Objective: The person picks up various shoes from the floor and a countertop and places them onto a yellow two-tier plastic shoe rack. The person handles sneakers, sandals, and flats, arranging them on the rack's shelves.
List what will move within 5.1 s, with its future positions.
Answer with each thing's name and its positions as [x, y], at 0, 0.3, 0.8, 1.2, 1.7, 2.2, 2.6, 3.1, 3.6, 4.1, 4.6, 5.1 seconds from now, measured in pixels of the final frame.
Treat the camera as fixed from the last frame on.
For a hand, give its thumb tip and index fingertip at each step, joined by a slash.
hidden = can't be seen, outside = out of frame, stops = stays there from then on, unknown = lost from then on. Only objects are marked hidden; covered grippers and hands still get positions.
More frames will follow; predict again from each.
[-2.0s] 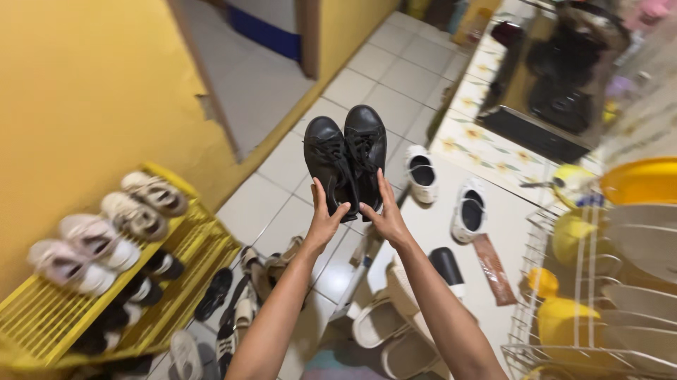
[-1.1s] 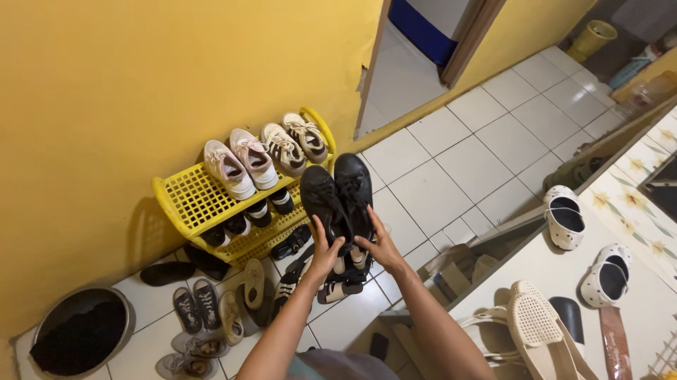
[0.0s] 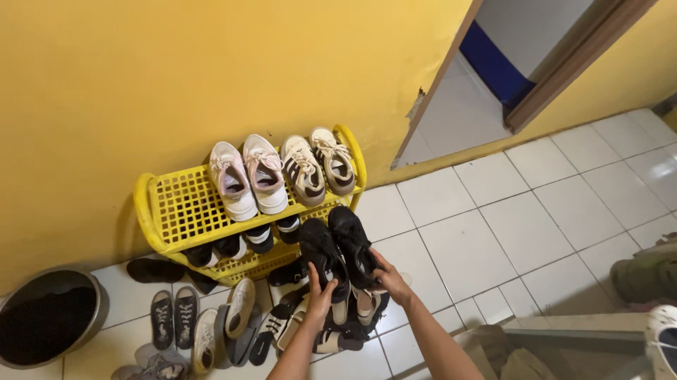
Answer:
black leather sneaker: [322, 256] [323, 242] [322, 231] [323, 227] [324, 221] [325, 218] [324, 220] [320, 216] stops
black leather sneaker: [353, 246] [353, 233] [346, 222] [344, 221] [341, 215] stops
left hand: [336, 277]/[309, 261] [334, 261]/[309, 246] [333, 238]/[308, 226] [327, 226]/[309, 217] [329, 237]/[328, 220] [325, 229]/[324, 219] [323, 229]/[321, 221] [338, 241]/[317, 215] [350, 272]/[330, 235] [365, 306]/[348, 260] [369, 329]/[355, 280] [347, 345]/[344, 298]
right hand: [374, 273]/[369, 248] [372, 253]/[366, 231] [355, 236]/[355, 214] [346, 222]/[352, 210] [340, 228]/[348, 211] [341, 223]/[341, 213] [343, 224]/[342, 214] [332, 235]/[344, 210] [345, 259]/[368, 233] [384, 297]/[410, 272] [379, 319]/[410, 295] [362, 338]/[389, 320]

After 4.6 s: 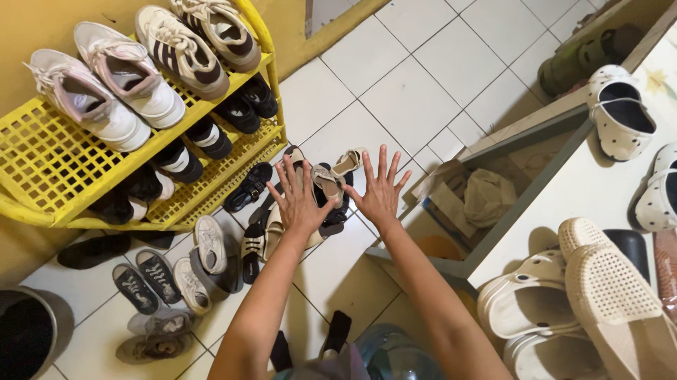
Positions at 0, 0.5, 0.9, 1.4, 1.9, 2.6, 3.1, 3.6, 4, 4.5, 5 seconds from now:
beige patterned pointed flat: [328, 187] [328, 187] [328, 187] [328, 187] [330, 181] [346, 182] [337, 165] stops
black sneaker with cream stripe: hidden hidden hidden [319, 187] [319, 187] [319, 187] [319, 187] [316, 184] [313, 197] [310, 202] [226, 181]
black sneaker with cream stripe: hidden hidden hidden [344, 178] [344, 178] [344, 178] [344, 178] [337, 191] [337, 193] [339, 189] [323, 151]
left hand: [337, 201]/[303, 160] [323, 227]/[301, 186] [319, 222]/[304, 188] [322, 211]/[314, 187] [318, 211]/[318, 197] [319, 207]/[324, 197] [327, 211]/[327, 195] [315, 212]/[314, 210] [317, 204]/[318, 206] [312, 216]/[315, 216] [302, 204]/[305, 201]
right hand: [343, 188]/[365, 151] [335, 214]/[354, 187] [324, 217]/[334, 194] [323, 204]/[328, 183] [334, 200]/[336, 188] [337, 203]/[336, 193] [335, 214]/[336, 202] [335, 210]/[333, 211] [337, 206]/[335, 206] [340, 223]/[335, 218] [321, 208]/[317, 192]

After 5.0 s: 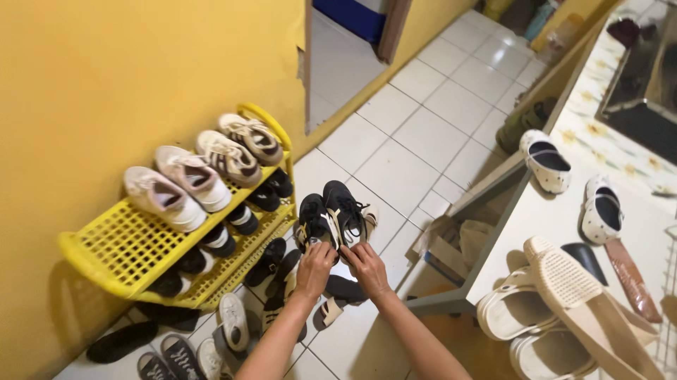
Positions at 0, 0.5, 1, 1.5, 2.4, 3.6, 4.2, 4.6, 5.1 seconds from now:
black sneaker with cream stripe: [313, 224] [199, 246] [65, 256] [69, 238] [109, 240] [108, 232] stops
black sneaker with cream stripe: [345, 214] [259, 207] [149, 210] [128, 205] [145, 217] [141, 209] [136, 209] [132, 205] [132, 206]
left hand: [331, 259]/[333, 257] [266, 262]/[267, 258] [169, 263]/[171, 262] [151, 256]/[153, 253] [181, 270]/[179, 272] [174, 263]/[176, 263] [176, 261]/[175, 264] [176, 262]/[175, 264] [164, 255]/[151, 245]
right hand: [347, 260]/[343, 247] [294, 256]/[273, 246] [198, 246]/[174, 241] [180, 232]/[155, 230] [195, 254]/[164, 222] [186, 241]/[160, 233] [184, 239]/[158, 231] [185, 240]/[159, 229] [179, 239]/[154, 232]

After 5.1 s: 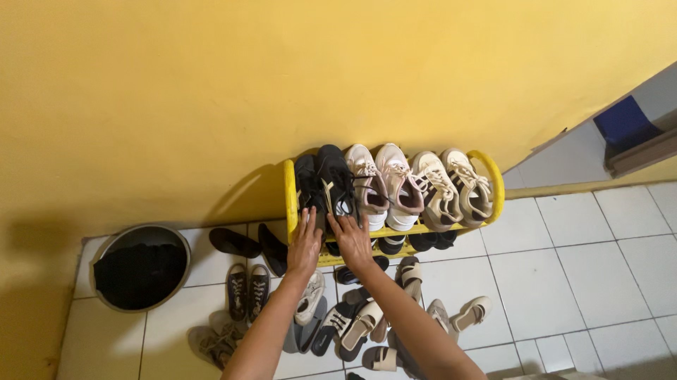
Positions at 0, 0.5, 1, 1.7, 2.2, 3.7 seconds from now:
left hand: [320, 234]/[318, 218] [329, 247]/[316, 203] [339, 266]/[313, 213] [366, 340]/[356, 263] outside/[419, 309] outside
right hand: [341, 233]/[330, 213] [330, 247]/[336, 206] [335, 263]/[358, 219] [364, 332]/[412, 283] outside/[472, 343] outside

